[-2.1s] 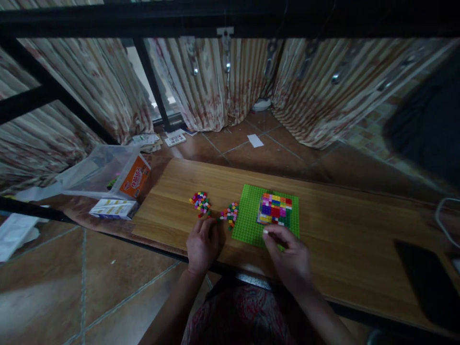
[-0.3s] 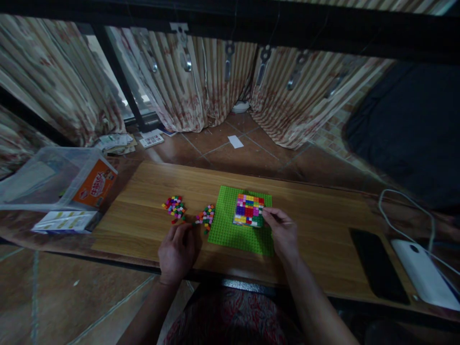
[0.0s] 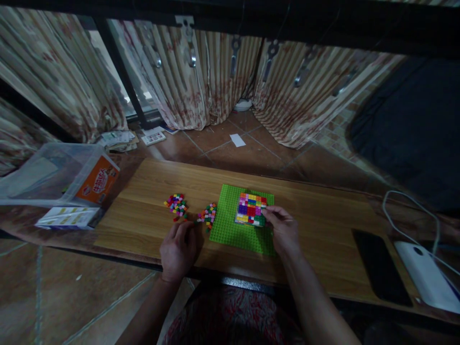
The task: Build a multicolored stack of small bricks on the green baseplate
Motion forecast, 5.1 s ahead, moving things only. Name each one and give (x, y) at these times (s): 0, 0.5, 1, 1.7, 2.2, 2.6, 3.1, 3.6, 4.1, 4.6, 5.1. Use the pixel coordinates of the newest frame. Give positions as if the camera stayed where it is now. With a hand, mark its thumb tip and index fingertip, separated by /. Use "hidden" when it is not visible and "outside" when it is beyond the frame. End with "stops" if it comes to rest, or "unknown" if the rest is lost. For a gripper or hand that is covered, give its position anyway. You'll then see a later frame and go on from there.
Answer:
small pale brick: hidden hidden hidden hidden (266, 227) (266, 212) (263, 209) (263, 210) (261, 210) hidden hidden
left hand: (192, 230)/(193, 224) (194, 229)/(195, 221) (199, 223)/(200, 220) (235, 260)/(235, 263) (221, 247)/(220, 250) (191, 230)/(191, 231) (195, 231)/(195, 231) (195, 231)/(196, 230) (196, 232)/(196, 230) (194, 223)/(197, 219) (201, 215)/(203, 218)
right hand: (263, 210)/(266, 210) (262, 210)/(265, 210) (273, 215)/(274, 217) (234, 263)/(226, 258) (268, 230)/(262, 221) (268, 212)/(264, 211) (267, 214)/(260, 208) (266, 213)/(262, 212) (266, 216)/(259, 215) (265, 220)/(257, 216) (263, 234)/(256, 227)

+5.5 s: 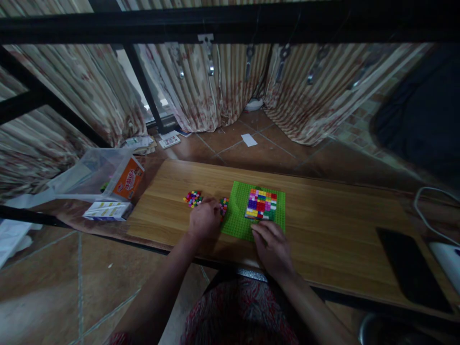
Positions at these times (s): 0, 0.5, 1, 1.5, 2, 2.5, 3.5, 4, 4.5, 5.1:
green baseplate with multicolored brick stack: (255, 213) (260, 213) (268, 210) (264, 210) (260, 210) stops
small white brick: hidden hidden (256, 233) (288, 207) (279, 203) (281, 204) hidden hidden hidden hidden
left hand: (218, 209)/(220, 213) (218, 209)/(220, 212) (258, 232)/(256, 237) (258, 221)/(254, 216) (256, 219)/(251, 200) (256, 220)/(251, 201) (246, 223)/(247, 205) (212, 228)/(210, 218) stops
right hand: (256, 232)/(250, 228) (267, 235)/(262, 233) (261, 237)/(254, 232) (291, 211)/(284, 210) (282, 206)/(279, 205) (282, 204)/(283, 201) (296, 209)/(295, 206) (313, 227)/(309, 224) (224, 226)/(220, 225) (221, 218)/(219, 218)

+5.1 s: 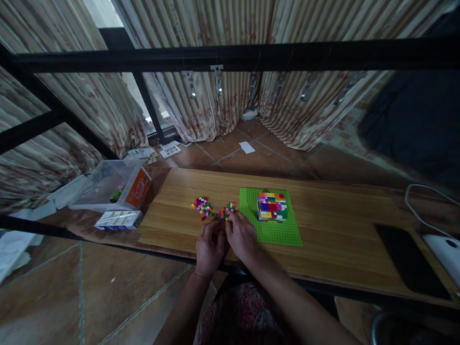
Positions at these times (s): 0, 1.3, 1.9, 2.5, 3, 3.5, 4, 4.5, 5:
small dark green brick: hidden (234, 227) (234, 227) (234, 227) (232, 229) (269, 217) (264, 209) (264, 211) hidden
right hand: (229, 222)/(226, 221) (289, 206)/(285, 207) (287, 206)/(285, 207) (249, 224)/(244, 224) (234, 228)/(232, 231) (272, 220)/(267, 217) (267, 213)/(262, 211) (266, 215)/(261, 213) (267, 217)/(260, 214)

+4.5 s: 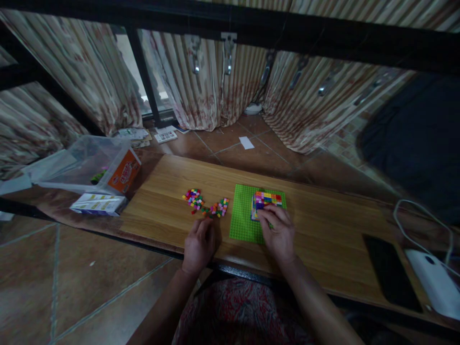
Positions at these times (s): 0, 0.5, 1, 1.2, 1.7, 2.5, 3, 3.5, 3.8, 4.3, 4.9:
small yellow brick: hidden hidden hidden hidden hidden (255, 221) (262, 211) (262, 214) hidden hidden hidden
right hand: (261, 216)/(256, 213) (261, 218)/(255, 214) (248, 226)/(241, 220) (228, 223)/(221, 221) (218, 218)/(218, 219) (258, 225)/(252, 224) (265, 214)/(259, 214) (266, 215)/(261, 214) (268, 219)/(260, 213) (268, 222)/(258, 214) (231, 221)/(224, 218)

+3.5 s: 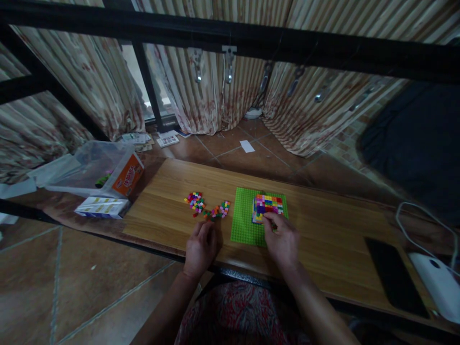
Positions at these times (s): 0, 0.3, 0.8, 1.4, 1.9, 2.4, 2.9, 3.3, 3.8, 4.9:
small light-colored brick: hidden hidden hidden hidden hidden (254, 231) (264, 213) (266, 216) hidden hidden
right hand: (267, 218)/(262, 217) (269, 222)/(261, 216) (269, 225)/(259, 217) (233, 223)/(225, 221) (225, 220)/(221, 221) (255, 231)/(251, 230) (266, 217)/(259, 217) (269, 217)/(264, 214) (267, 222)/(260, 215) (224, 220)/(219, 217)

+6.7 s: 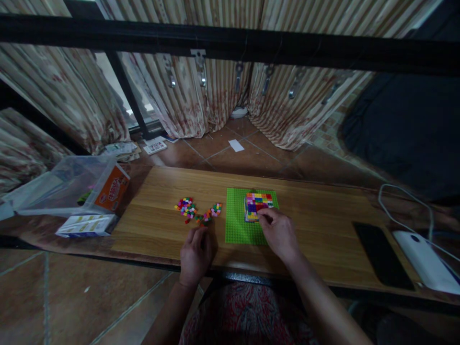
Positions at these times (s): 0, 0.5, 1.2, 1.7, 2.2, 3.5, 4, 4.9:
small red brick: hidden hidden hidden hidden hidden (265, 221) (259, 207) (260, 207)
right hand: (261, 214)/(255, 215) (259, 211)/(259, 214) (259, 223)/(257, 212) (259, 226)/(258, 212) (227, 216)/(214, 206) (266, 222)/(264, 219) (263, 213)/(256, 207) (264, 210)/(261, 203)

